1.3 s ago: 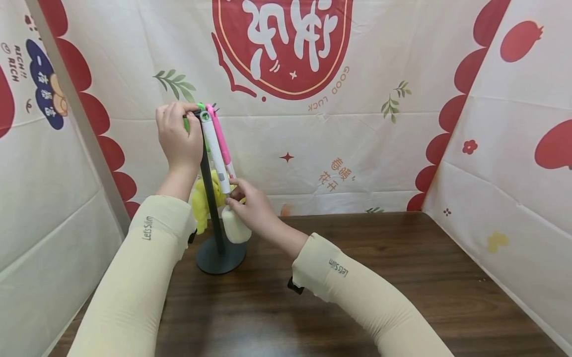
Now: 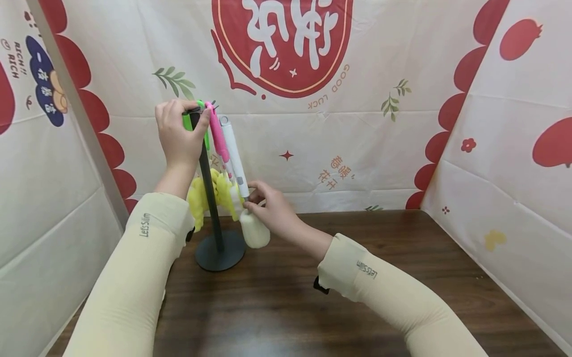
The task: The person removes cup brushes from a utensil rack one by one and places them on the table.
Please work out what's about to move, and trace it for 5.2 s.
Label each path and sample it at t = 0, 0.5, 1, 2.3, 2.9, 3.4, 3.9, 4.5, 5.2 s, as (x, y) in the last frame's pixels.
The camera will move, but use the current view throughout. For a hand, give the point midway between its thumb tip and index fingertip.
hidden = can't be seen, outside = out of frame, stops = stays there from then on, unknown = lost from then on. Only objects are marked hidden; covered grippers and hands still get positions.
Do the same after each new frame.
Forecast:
white-handled cream sponge brush: (242, 187) (256, 195) (264, 204) (269, 232) (269, 242) (269, 248) (269, 255) (265, 260) (267, 263)
right hand: (252, 196) (266, 206) (273, 212) (278, 233) (278, 243) (278, 248) (277, 255) (274, 260) (275, 262)

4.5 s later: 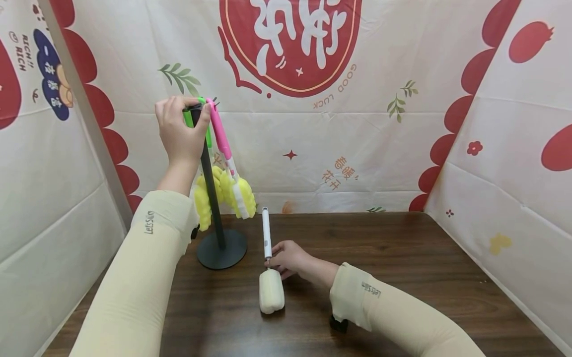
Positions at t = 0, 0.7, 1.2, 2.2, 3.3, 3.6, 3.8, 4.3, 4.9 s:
right hand: (277, 260) (278, 262) (278, 262) (280, 260) (282, 261) (283, 260) (284, 256) (288, 242) (279, 230)

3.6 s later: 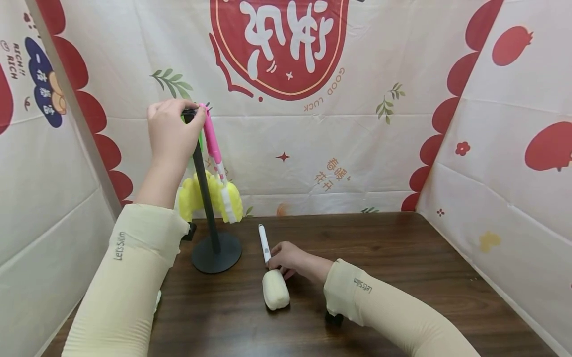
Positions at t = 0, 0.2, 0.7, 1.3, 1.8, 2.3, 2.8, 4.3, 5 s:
pink-handled yellow sponge brush: (221, 167) (221, 167) (221, 167) (221, 167) (221, 167) (221, 167) (218, 179) stops
right hand: (278, 261) (279, 257) (282, 243) (272, 231) (261, 215) (250, 204) (243, 193) (232, 203) (233, 203)

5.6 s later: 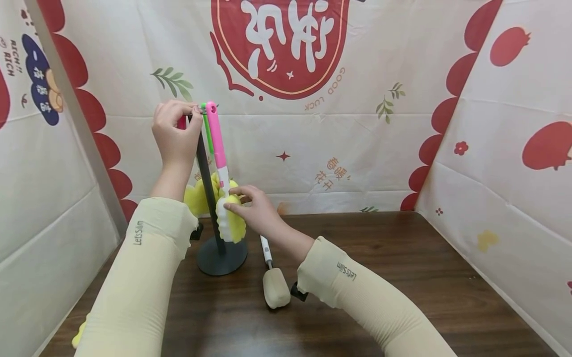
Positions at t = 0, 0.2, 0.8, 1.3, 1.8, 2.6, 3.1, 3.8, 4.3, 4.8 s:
pink-handled yellow sponge brush: (223, 177) (228, 177) (246, 183) (260, 192) (271, 205) (286, 215) (289, 223) (295, 239) (294, 245) (295, 251)
right hand: (235, 199) (239, 199) (256, 205) (270, 213) (282, 224) (296, 233) (300, 240) (303, 250) (302, 257) (304, 260)

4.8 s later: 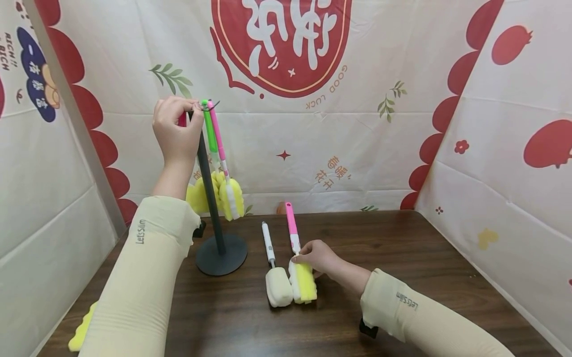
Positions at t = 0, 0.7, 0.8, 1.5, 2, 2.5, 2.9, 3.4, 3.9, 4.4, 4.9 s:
left hand: (205, 105) (204, 104) (204, 105) (204, 105) (204, 106) (206, 104) (205, 105) (205, 105) (205, 102) (211, 97) (209, 91)
right hand: (305, 260) (304, 263) (304, 263) (305, 264) (305, 261) (303, 257) (302, 256) (304, 256) (304, 250) (288, 225) (273, 204)

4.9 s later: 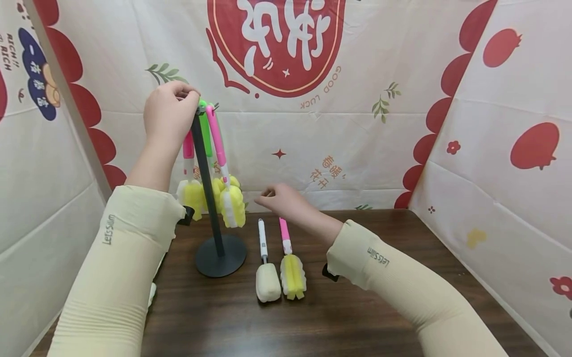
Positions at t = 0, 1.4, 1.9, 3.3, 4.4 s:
pink-handled yellow sponge brush: (224, 171) (223, 172) (222, 173) (235, 173) (252, 182)
left hand: (203, 91) (206, 105) (207, 110) (215, 106) (213, 107)
right hand: (266, 202) (242, 191) (235, 191) (247, 197) (265, 205)

